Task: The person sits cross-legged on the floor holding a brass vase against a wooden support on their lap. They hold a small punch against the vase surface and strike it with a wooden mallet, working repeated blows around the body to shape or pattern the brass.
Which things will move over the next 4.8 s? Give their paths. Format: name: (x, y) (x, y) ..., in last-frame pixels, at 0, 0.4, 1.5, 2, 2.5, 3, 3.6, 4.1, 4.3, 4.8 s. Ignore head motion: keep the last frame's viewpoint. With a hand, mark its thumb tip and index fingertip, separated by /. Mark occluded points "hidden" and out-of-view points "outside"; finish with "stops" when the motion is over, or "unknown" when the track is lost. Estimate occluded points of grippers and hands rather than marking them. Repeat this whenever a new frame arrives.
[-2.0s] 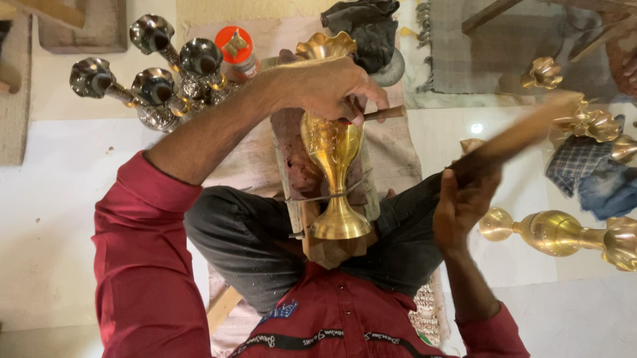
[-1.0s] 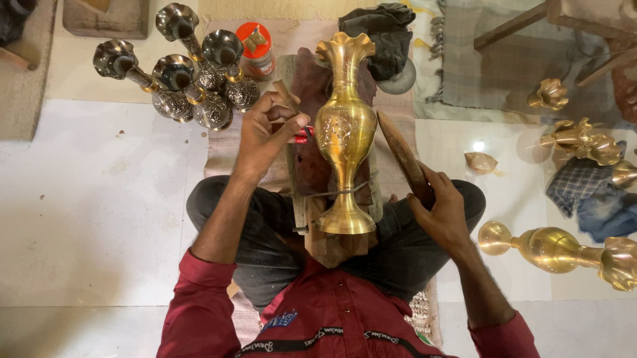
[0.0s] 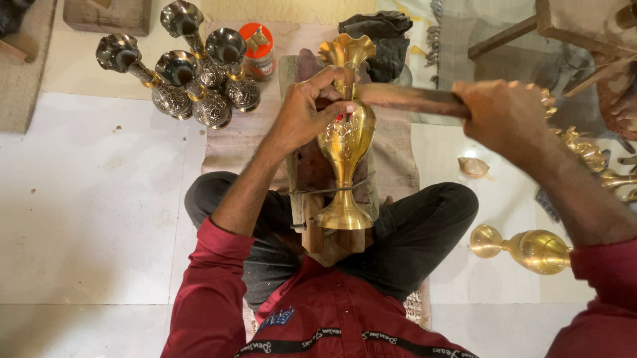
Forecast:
wooden mallet stick: (418, 100) (387, 52) (394, 40) (374, 49) (373, 41) (377, 36) (412, 34) (382, 59) (382, 82) (341, 55)
small metal punch: (349, 92) (349, 87) (352, 88) (353, 87) (355, 84) (354, 87) (354, 88) (337, 85) (325, 102) (321, 116)
left hand: (354, 105)/(357, 79) (352, 105)/(354, 73) (361, 100)/(364, 60) (363, 100)/(371, 59) (362, 100)/(369, 59) (363, 100)/(371, 57) (364, 104)/(374, 67) (354, 87)/(352, 60) (342, 109)/(326, 85) (337, 119)/(311, 101)
right hand: (461, 115)/(466, 105) (428, 75)/(434, 49) (400, 71)/(410, 58) (403, 66)/(414, 45) (400, 65)/(407, 47) (396, 64)/(408, 49) (396, 61)/(409, 48) (421, 88)/(426, 68) (427, 101)/(425, 86) (412, 58)/(398, 35)

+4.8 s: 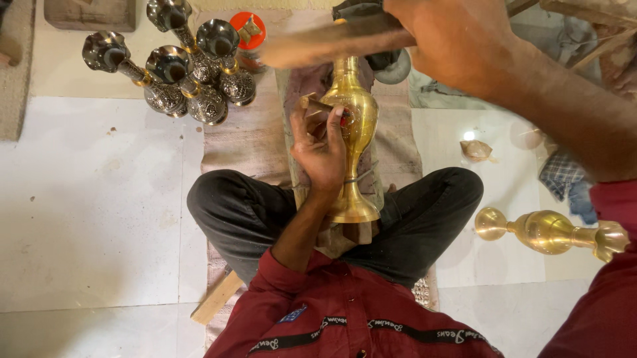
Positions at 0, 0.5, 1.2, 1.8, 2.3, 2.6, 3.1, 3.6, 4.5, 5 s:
wooden mallet stick: (338, 42) (322, 78) (318, 79) (296, 43) (299, 58) (323, 65) (389, 82) (407, 23) (349, 53) (357, 44)
small metal punch: (320, 106) (323, 107) (324, 106) (326, 102) (325, 101) (326, 101) (345, 92) (343, 89) (346, 89) (349, 87)
left hand: (337, 109)/(310, 91) (337, 111)/(312, 96) (338, 111)/(315, 93) (338, 110)/(319, 87) (340, 111)/(322, 88) (340, 107)/(326, 88) (354, 105)/(348, 62) (350, 104)/(342, 66) (356, 103)/(348, 62) (355, 104)/(350, 59)
right hand: (412, 41)/(398, 17) (380, 55)/(359, 36) (382, 54)/(358, 34) (376, 59)/(360, 33) (371, 58)/(353, 26) (388, 57)/(375, 37) (413, 115)/(431, 94) (412, 64)/(427, 45) (406, 71)/(403, 42) (404, 67)/(408, 50)

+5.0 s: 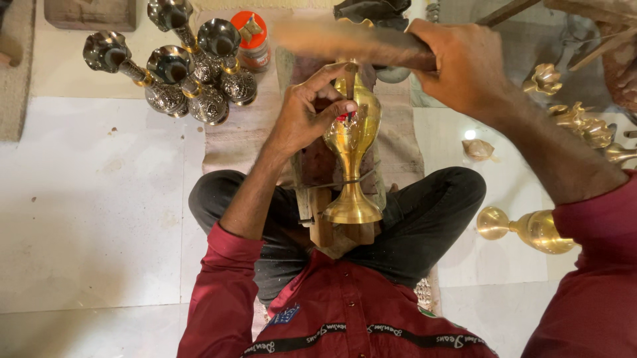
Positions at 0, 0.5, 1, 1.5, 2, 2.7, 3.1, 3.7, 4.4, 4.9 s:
wooden mallet stick: (358, 44) (380, 27) (413, 29) (398, 105) (428, 112) (457, 103) (424, 109) (444, 107) (438, 115) (440, 118)
small metal punch: (350, 87) (351, 88) (354, 86) (361, 95) (372, 106) (374, 108) (369, 111) (376, 110) stops
left hand: (357, 104)/(351, 59) (355, 105)/(356, 60) (357, 106)/(362, 60) (360, 109)/(372, 86) (358, 125)/(365, 112) (355, 121)/(385, 95) (355, 121)/(374, 102) (357, 122)/(386, 98) (358, 123)/(382, 100) (362, 124)/(387, 103)
right hand: (406, 67)/(410, 49) (407, 66)/(415, 47) (406, 68)/(421, 53) (408, 143)/(421, 98) (443, 158)/(460, 114) (449, 145)/(468, 106) (456, 144)/(465, 107) (466, 143)/(491, 109) (476, 150)/(487, 117) (475, 154)/(494, 119)

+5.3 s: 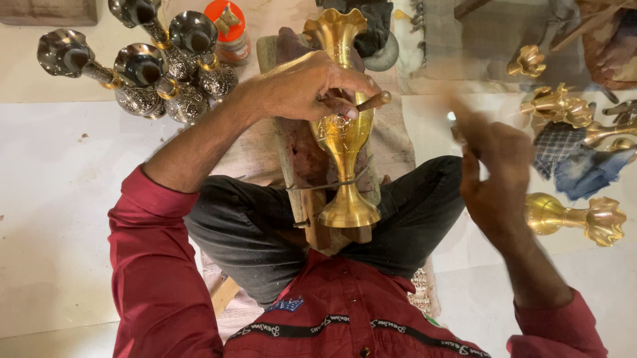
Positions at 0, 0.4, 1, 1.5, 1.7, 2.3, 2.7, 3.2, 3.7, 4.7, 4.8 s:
wooden mallet stick: (466, 119) (404, 138) (400, 94) (382, 41) (374, 49) (396, 41) (427, 32) (443, 30) (382, 76) (410, 23) (352, 40)
small metal punch: (370, 103) (339, 72) (349, 89) (353, 86) (352, 87) (355, 86) (355, 87) (355, 89) (347, 80) stops
left hand: (349, 114)/(380, 93) (341, 92)/(351, 61) (348, 108)/(357, 70) (349, 110)/(356, 66) (351, 109)/(357, 65) (351, 107)/(358, 66) (350, 107)/(360, 67) (352, 111)/(362, 72) (349, 99)/(352, 69) (350, 102)/(348, 61) (352, 100)/(350, 60)
right hand: (464, 150)/(496, 116) (414, 177)/(425, 136) (428, 115)/(440, 103) (416, 72)/(423, 49) (411, 75)/(418, 53) (404, 72)/(415, 60) (400, 73)/(409, 60) (401, 73)/(407, 66) (411, 90)/(409, 73) (395, 53)/(404, 41) (400, 54)/(406, 38)

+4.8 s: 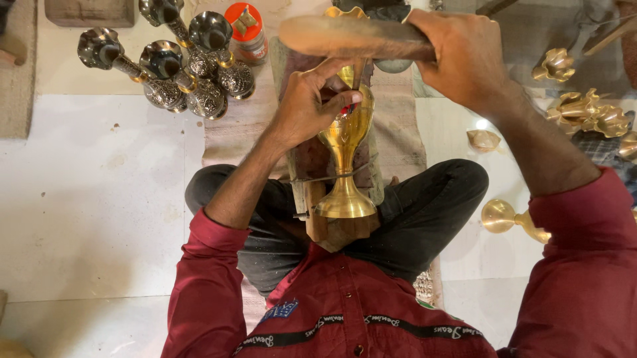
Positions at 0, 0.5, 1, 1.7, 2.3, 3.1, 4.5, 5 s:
wooden mallet stick: (360, 39) (378, 22) (426, 23) (368, 60) (396, 13) (339, 34) (377, 45) (401, 124)
small metal punch: (357, 77) (359, 78) (362, 79) (342, 74) (343, 77) (344, 71) (321, 51) (390, 90)
left hand: (358, 98)/(357, 59) (359, 98)/(362, 58) (358, 98)/(365, 60) (349, 90)/(342, 58) (350, 94)/(340, 59) (352, 90)/(339, 52) (333, 67)/(319, 35) (369, 108)/(393, 90)
right hand: (407, 53)/(413, 37) (404, 55)/(414, 39) (400, 52)/(412, 39) (422, 80)/(414, 58) (399, 39)/(397, 16) (405, 34)/(408, 16) (402, 84)/(415, 59) (406, 160)/(419, 123)

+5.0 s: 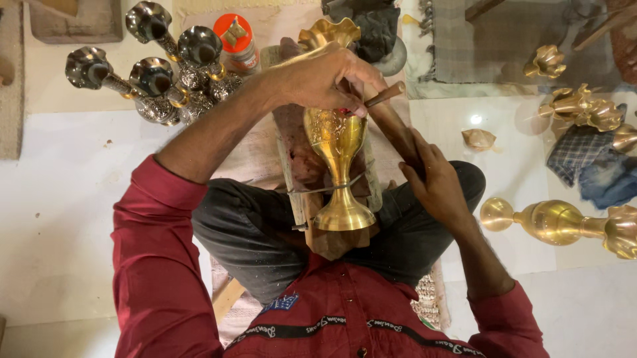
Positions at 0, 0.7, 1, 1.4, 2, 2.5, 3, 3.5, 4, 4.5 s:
wooden mallet stick: (396, 129) (454, 108) (480, 100) (501, 103) (456, 123) (494, 120) (418, 129) (480, 90) (485, 95) (448, 110)
right hand: (403, 164)/(414, 127) (449, 152)/(472, 113) (450, 153)/(478, 116) (455, 157)/(481, 121) (457, 160)/(479, 126) (463, 164)/(495, 131) (431, 176)/(435, 138) (458, 150)/(475, 117) (460, 147)/(492, 106) (468, 150)/(480, 117)

